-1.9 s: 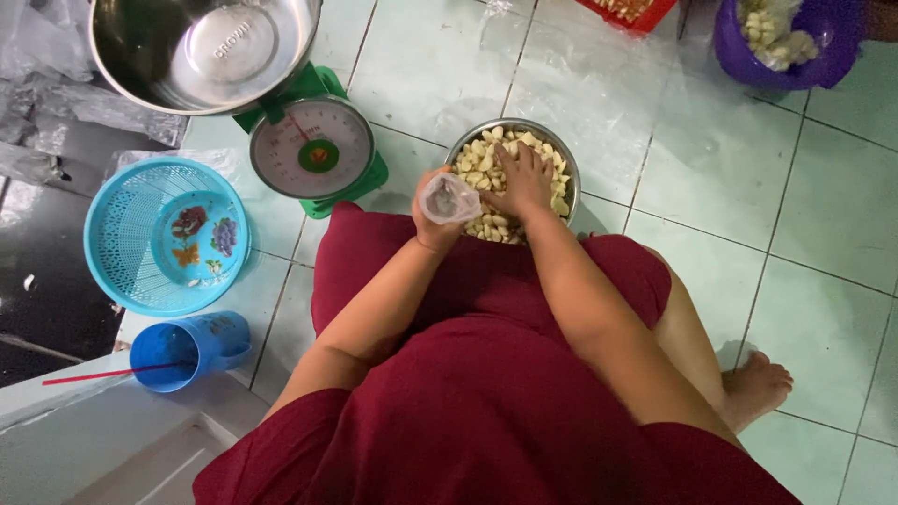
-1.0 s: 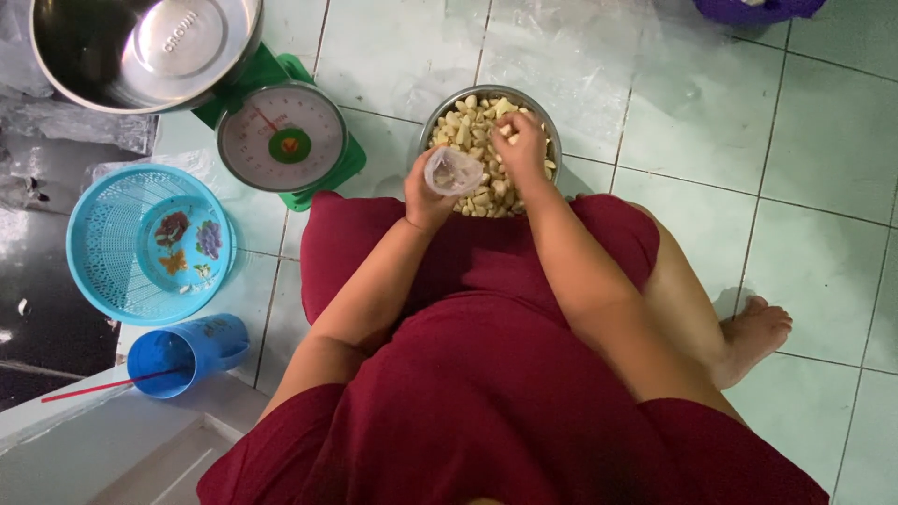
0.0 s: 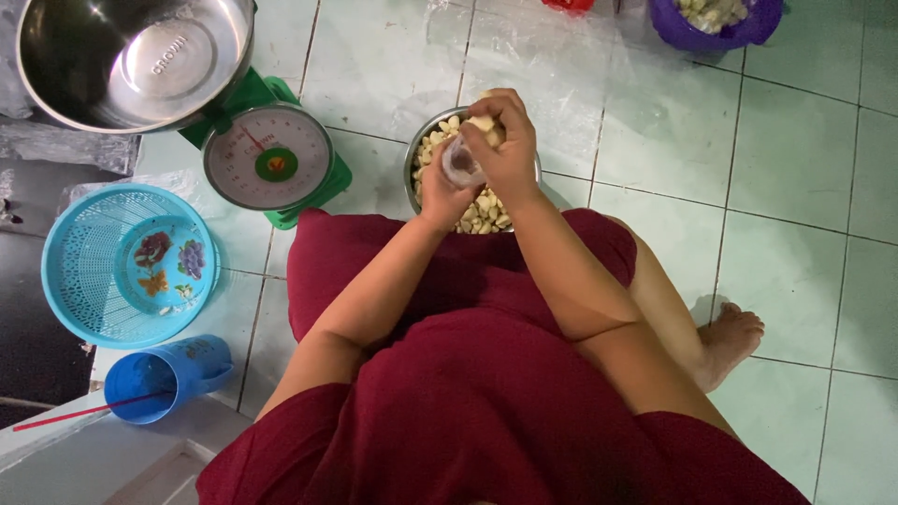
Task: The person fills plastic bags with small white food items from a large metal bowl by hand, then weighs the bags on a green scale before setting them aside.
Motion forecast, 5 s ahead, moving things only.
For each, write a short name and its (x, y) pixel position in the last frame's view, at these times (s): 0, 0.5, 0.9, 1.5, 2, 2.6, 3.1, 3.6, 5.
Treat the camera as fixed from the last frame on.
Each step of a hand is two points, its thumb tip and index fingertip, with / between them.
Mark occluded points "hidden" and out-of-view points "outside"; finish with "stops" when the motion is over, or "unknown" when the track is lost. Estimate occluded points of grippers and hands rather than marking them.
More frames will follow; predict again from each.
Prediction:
clear plastic bag: (463, 163) (464, 164) (465, 159) (458, 157) (433, 153) (437, 161) (417, 157) (460, 165) (460, 162)
handful of peeled garlic cloves: hidden hidden hidden hidden hidden hidden (482, 168) (502, 142) (486, 128)
left hand: (484, 177)/(462, 138) (481, 176)/(461, 135) (486, 171)/(454, 132) (481, 168)/(443, 127) (460, 156)/(419, 123) (462, 166)/(422, 129) (438, 154)/(399, 126) (479, 171)/(450, 131) (479, 175)/(450, 129)
right hand: (467, 125)/(473, 112) (466, 123)/(477, 122) (486, 122)/(482, 148) (548, 129)/(469, 97) (456, 199)/(475, 153) (459, 189)/(472, 162) (467, 169)/(478, 156) (511, 110)/(508, 112) (497, 115)/(484, 120)

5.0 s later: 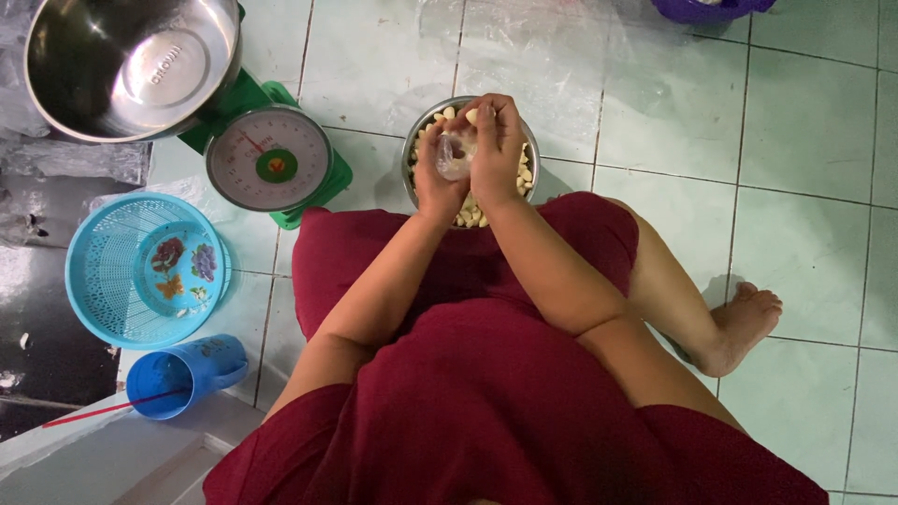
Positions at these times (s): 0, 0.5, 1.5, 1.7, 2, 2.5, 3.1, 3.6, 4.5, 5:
clear plastic bag: (455, 154) (450, 153) (421, 150) (424, 152) (429, 154) (433, 156) (451, 160) (453, 162) (436, 167) (445, 177)
handful of peeled garlic cloves: hidden hidden hidden hidden hidden (479, 156) (503, 134) (456, 164) hidden hidden
left hand: (475, 167)/(443, 122) (472, 157)/(430, 117) (438, 147)/(392, 112) (446, 152)/(399, 116) (450, 154)/(406, 116) (454, 156)/(411, 118) (472, 162)/(430, 120) (475, 165)/(438, 123) (418, 152)/(421, 133) (425, 161)/(427, 141)
right hand: (483, 103)/(471, 109) (479, 114)/(467, 109) (460, 176)/(470, 160) (463, 168)/(472, 158) (463, 170)/(473, 157) (469, 159)/(478, 146) (520, 111)/(500, 104) (503, 103)/(485, 111) (468, 131)/(464, 115) (475, 203)/(478, 184)

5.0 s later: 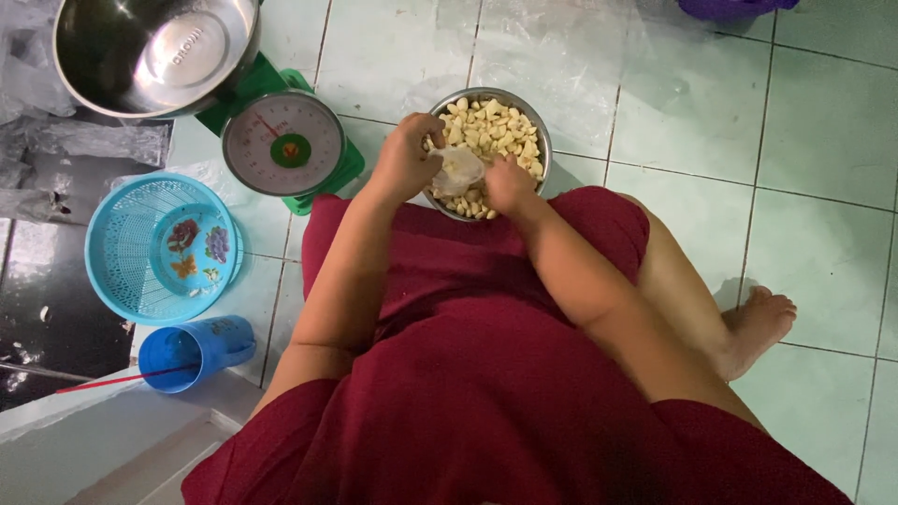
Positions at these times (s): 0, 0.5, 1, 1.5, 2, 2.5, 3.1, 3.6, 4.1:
clear plastic bag: (456, 170) (451, 168) (453, 160) (450, 161) (449, 165) (445, 153) (444, 158) (423, 91) (140, 27)
left hand: (437, 153)/(440, 133) (430, 149)/(449, 157) (448, 164)/(450, 140) (425, 148)/(441, 135) (426, 145)/(439, 120) (419, 145)/(437, 114) (406, 117)/(403, 86) (373, 201)/(370, 193) (375, 190)/(373, 191)
right hand: (486, 198)/(489, 179) (484, 194)/(483, 169) (484, 189)/(480, 172) (491, 170)/(495, 156) (445, 141)/(449, 123) (457, 140)/(454, 112) (458, 130)/(457, 133) outside/(428, 1) (169, 9)/(153, 7)

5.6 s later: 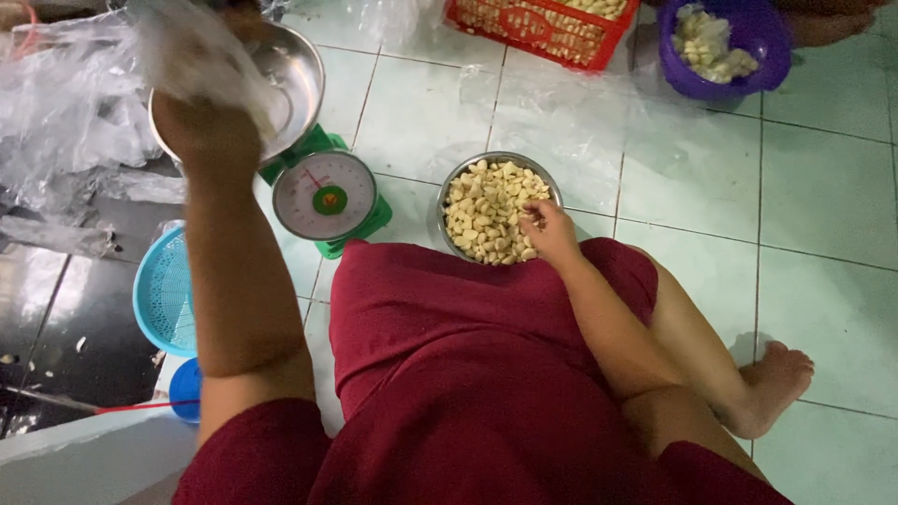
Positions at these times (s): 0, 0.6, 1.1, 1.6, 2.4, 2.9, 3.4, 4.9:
clear plastic bag: (210, 67) (484, 280) (485, 293) (485, 297) (492, 224) (476, 212) (485, 223) (489, 297)
left hand: outside (453, 300)/(464, 214) (498, 306)/(512, 293) (496, 314)/(490, 312) (498, 179)/(462, 85) (473, 187)/(441, 123) (518, 240)/(497, 201) (499, 273)/(481, 215)
right hand: (520, 221)/(525, 206) (474, 287)/(457, 272) (572, 233)/(537, 227) (524, 262)/(530, 265) (467, 190)/(452, 192) (494, 202)/(487, 213) (514, 207)/(507, 217) (506, 258)/(513, 256)

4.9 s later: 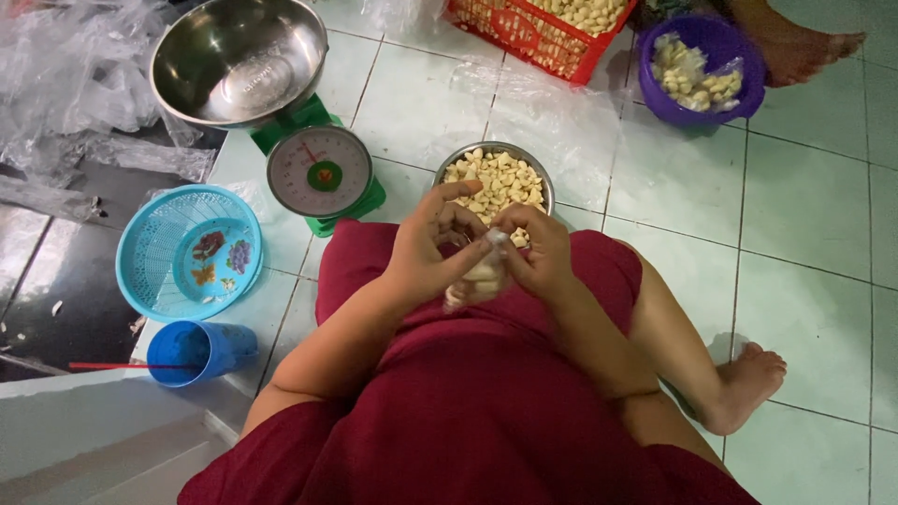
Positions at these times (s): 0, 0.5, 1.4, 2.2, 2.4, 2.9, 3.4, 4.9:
clear plastic bag: (477, 274) (418, 259) (234, 261) stops
clear plastic bag: hidden hidden hidden hidden hidden hidden (528, 84) (480, 180)
left hand: (488, 245)/(473, 188) (402, 245)/(402, 213) (318, 228)/(304, 228) (378, 228)/(365, 220) (382, 231)/(369, 223) (442, 195)/(430, 191) (441, 205)/(438, 193) (461, 199)/(450, 168)
right hand: (495, 236)/(502, 235) (452, 244)/(457, 212) (489, 175)/(492, 167) (449, 136)/(451, 136) (457, 141)/(459, 133) (431, 144)/(436, 153) (529, 91)/(531, 100) (483, 217)/(491, 201)

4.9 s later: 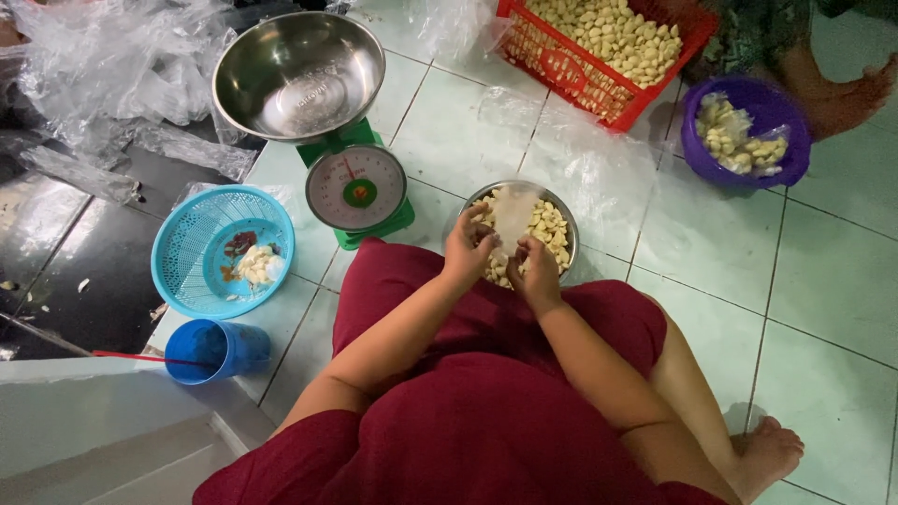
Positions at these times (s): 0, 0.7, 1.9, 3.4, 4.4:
clear plastic bag: (512, 220) (492, 245) (480, 243) (452, 225) (476, 225)
left hand: (491, 237)/(484, 205) (498, 259)/(510, 233) (470, 246)/(466, 220) (470, 231)/(444, 203) (499, 233)/(470, 202)
right hand: (510, 257)/(520, 243) (514, 248)/(513, 252) (495, 268)/(481, 253) (485, 245)/(515, 203) (484, 253)/(491, 215)

